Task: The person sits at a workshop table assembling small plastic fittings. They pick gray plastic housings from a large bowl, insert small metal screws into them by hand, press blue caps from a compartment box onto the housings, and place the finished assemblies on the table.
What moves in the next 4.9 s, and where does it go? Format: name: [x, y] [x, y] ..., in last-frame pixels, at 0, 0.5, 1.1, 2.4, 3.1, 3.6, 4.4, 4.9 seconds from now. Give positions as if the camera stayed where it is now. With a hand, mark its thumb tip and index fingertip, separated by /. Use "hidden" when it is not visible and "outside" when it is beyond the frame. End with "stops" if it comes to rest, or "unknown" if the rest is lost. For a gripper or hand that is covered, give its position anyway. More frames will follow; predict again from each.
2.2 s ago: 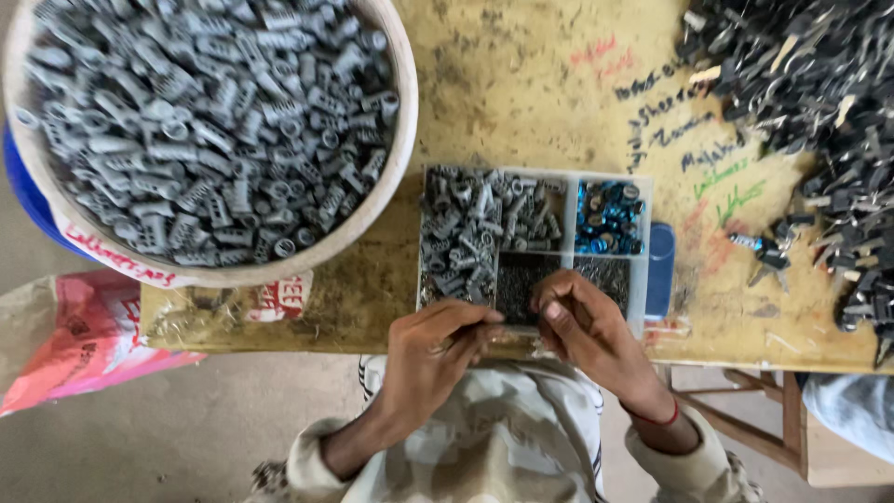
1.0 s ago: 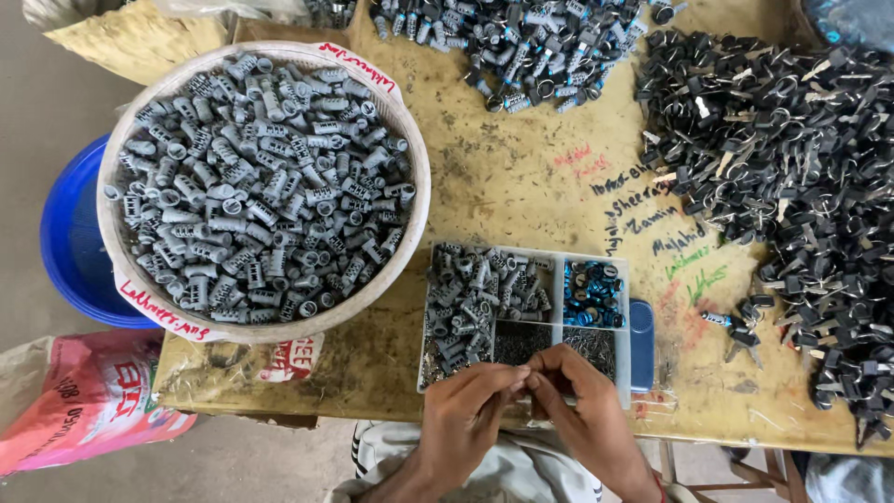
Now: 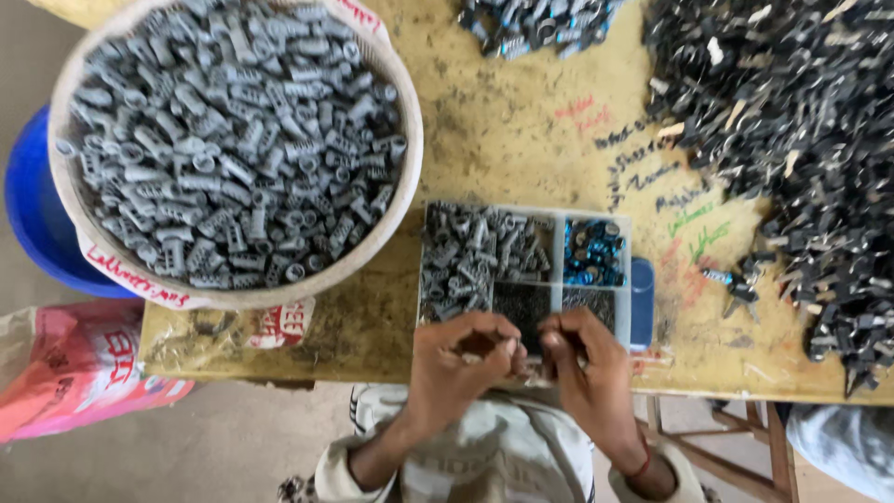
small metal insert: [527, 343] [519, 343] [522, 338] [533, 363] [534, 356] [524, 367] [537, 361] [533, 360]
left hand: [504, 347]/[515, 335] [504, 343]/[511, 332] [507, 346]/[515, 333] [526, 367]/[527, 357] [523, 351]/[532, 347] [520, 368]/[524, 362] [522, 361]/[528, 359] [524, 359]/[519, 363]
right hand: [551, 335]/[547, 333] [531, 343]/[525, 337] [535, 350]/[536, 333] [595, 327]/[603, 314] [548, 363]/[554, 352] [546, 373]/[536, 359] [557, 369]/[552, 328] [557, 354]/[543, 331]

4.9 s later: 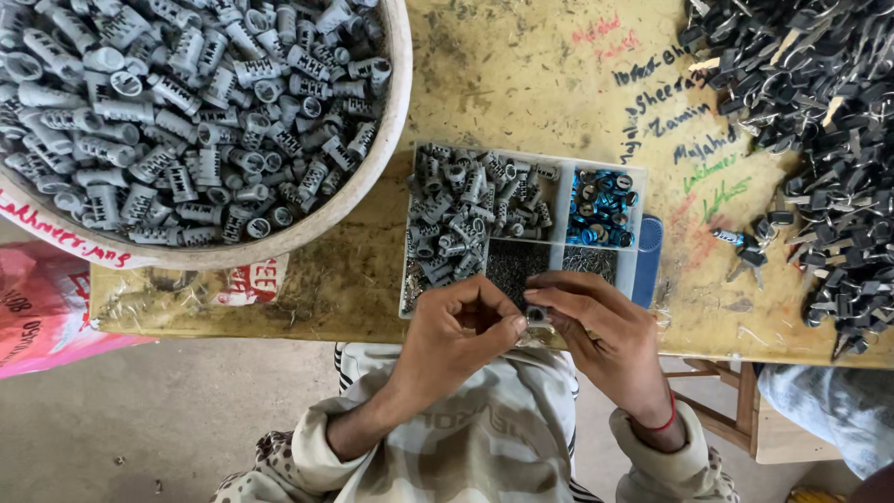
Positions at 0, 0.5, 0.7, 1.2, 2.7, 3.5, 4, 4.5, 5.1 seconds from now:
gray slotted housing: [536, 314] [529, 300] [524, 319] [536, 316] [539, 332] hidden hidden hidden hidden
blue cap: hidden hidden hidden [556, 313] [550, 334] [573, 344] hidden hidden hidden
left hand: [517, 322]/[512, 325] [518, 323]/[514, 303] [517, 327]/[519, 309] [501, 357]/[527, 327] [539, 340]/[555, 315] [565, 356]/[572, 326] [430, 310]/[437, 286] [425, 315]/[445, 293] [493, 289]/[495, 278]
right hand: [552, 315]/[540, 293] [539, 324]/[535, 293] [534, 325]/[529, 288] [576, 306]/[562, 290] [772, 294]/[769, 286] [568, 292]/[566, 269] [666, 230]/[657, 222] [526, 291]/[521, 255] [552, 274]/[550, 257]

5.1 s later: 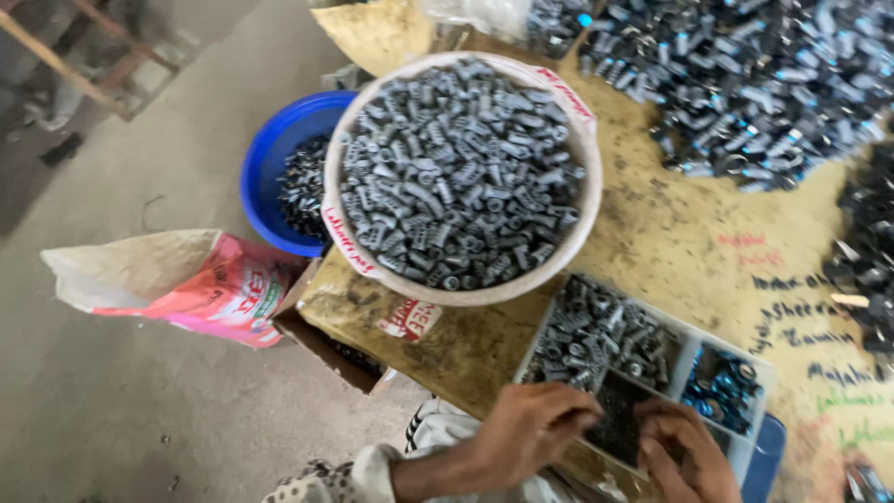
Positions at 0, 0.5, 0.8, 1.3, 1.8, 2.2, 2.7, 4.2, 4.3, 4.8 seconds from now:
left hand: [590, 418]/[594, 409] [630, 428]/[642, 423] [624, 438]/[635, 436] [623, 449]/[636, 442] [628, 450]/[638, 437] [631, 446]/[641, 440] [630, 448]/[641, 442] [628, 447]/[629, 438] [627, 450]/[629, 442] [647, 445]/[654, 448]
right hand: [646, 439]/[648, 422] [656, 431]/[633, 410] [648, 436]/[621, 427] [651, 436]/[628, 419] [655, 440]/[651, 430] [661, 445]/[634, 432] [653, 450]/[633, 436] [685, 440]/[696, 433] [689, 443]/[701, 438] [661, 437]/[667, 443]

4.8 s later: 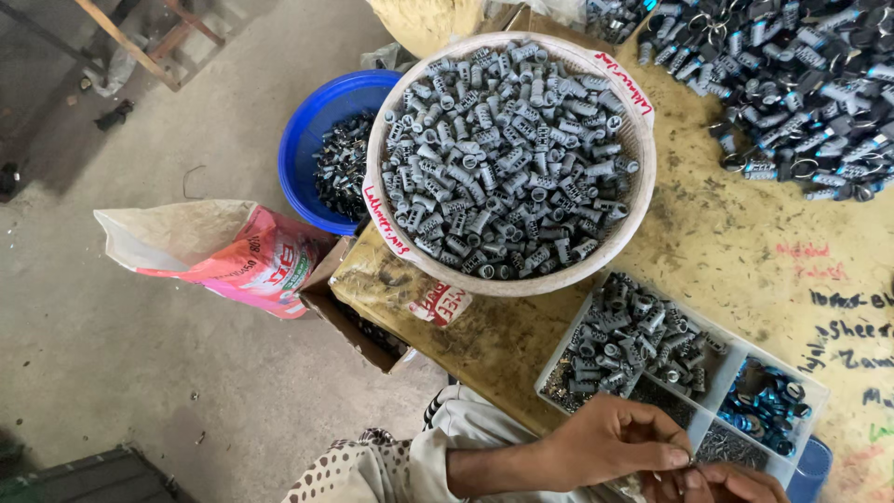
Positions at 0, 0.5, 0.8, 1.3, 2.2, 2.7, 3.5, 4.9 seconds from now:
gray slotted housing: hidden hidden hidden hidden [660, 477] [652, 464] [659, 462] [662, 453]
small metal insert: [690, 458] [690, 462] [684, 471] [636, 470] [656, 469] [639, 466] hidden hidden
left hand: [675, 455]/[682, 459] [672, 462]/[676, 462] [667, 464]/[673, 462] [632, 474]/[636, 474] [650, 463]/[646, 467] [635, 462]/[622, 460] [651, 456]/[637, 453] [623, 474]/[643, 459]
right hand: [688, 447]/[693, 454] [676, 452]/[670, 474] [680, 472]/[682, 467] [646, 501]/[653, 479] [657, 493]/[667, 455] [664, 485]/[670, 455] [684, 502]/[677, 463] [676, 490]/[683, 456]

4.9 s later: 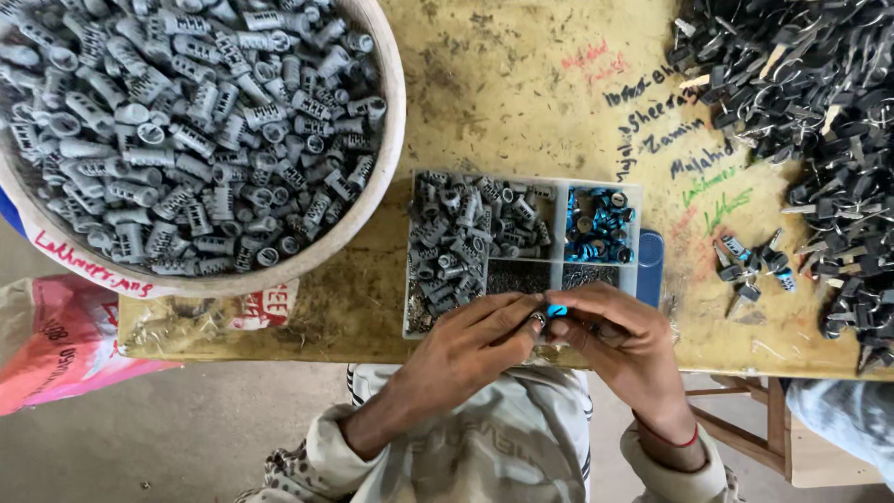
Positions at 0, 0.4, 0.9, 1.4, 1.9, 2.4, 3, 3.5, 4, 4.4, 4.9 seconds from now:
gray slotted housing: [536, 320] [537, 331] [525, 342] [518, 351] [540, 357] hidden hidden hidden hidden hidden hidden
blue cap: [556, 310] [552, 329] [530, 343] [531, 354] [553, 361] [548, 359] hidden hidden hidden hidden hidden
blue-capped lock cylinder with keys: [739, 258] [739, 258] [739, 258] [754, 253] [818, 296] hidden hidden hidden hidden hidden hidden
small metal insert: hidden hidden hidden hidden hidden hidden hidden hidden hidden [455, 329] [531, 331]
left hand: [514, 356]/[522, 335] [517, 366]/[522, 349] [520, 353]/[535, 316] [526, 362]/[530, 334] [545, 373]/[559, 346] [531, 370]/[549, 340] [574, 408]/[582, 349] [430, 359]/[446, 324] [429, 346]/[442, 326] [447, 340]/[437, 326] [520, 344]/[526, 310]
right hand: [565, 335]/[558, 307] [566, 336]/[560, 322] [542, 336]/[546, 324] [743, 275]/[748, 255] [852, 301]/[824, 300] [605, 378]/[598, 343] [623, 409]/[605, 348] [534, 317]/[530, 301] [551, 312]/[550, 298] [551, 316]/[547, 308] [561, 334]/[540, 334]

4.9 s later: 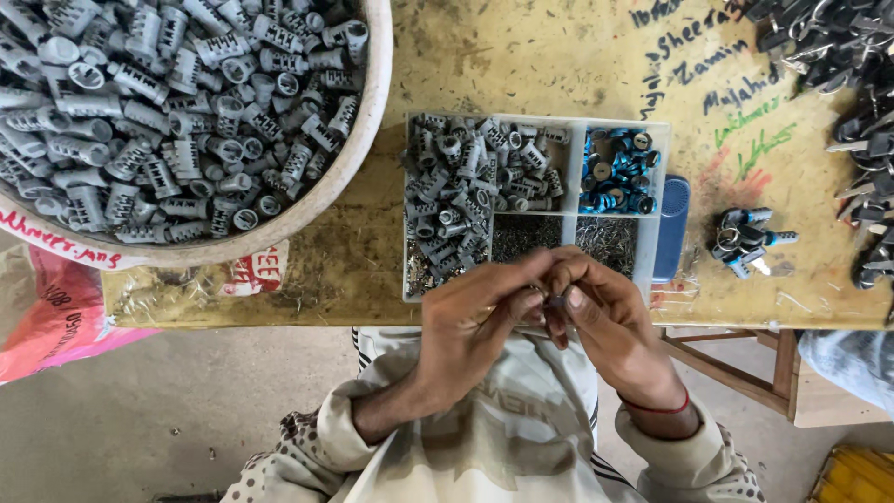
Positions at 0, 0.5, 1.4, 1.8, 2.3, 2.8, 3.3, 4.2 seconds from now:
gray slotted housing: hidden hidden hidden hidden hidden hidden [536, 275] [539, 300]
small metal insert: [541, 291] [540, 294] [533, 296] [543, 297] [543, 304] [534, 315] [528, 295] hidden
left hand: [528, 304]/[536, 268] [525, 300]/[538, 277] [521, 298]/[526, 291] [532, 300]/[536, 290] [528, 307]/[532, 300] [521, 319]/[525, 315] [514, 296]/[524, 296] [521, 306]/[514, 306]
right hand: [574, 292]/[550, 292] [554, 292]/[535, 290] [608, 276]/[608, 259] [585, 290]/[589, 277] [559, 308]/[563, 298] [552, 298]/[560, 270] [562, 276]/[542, 247] [570, 303]/[549, 283]

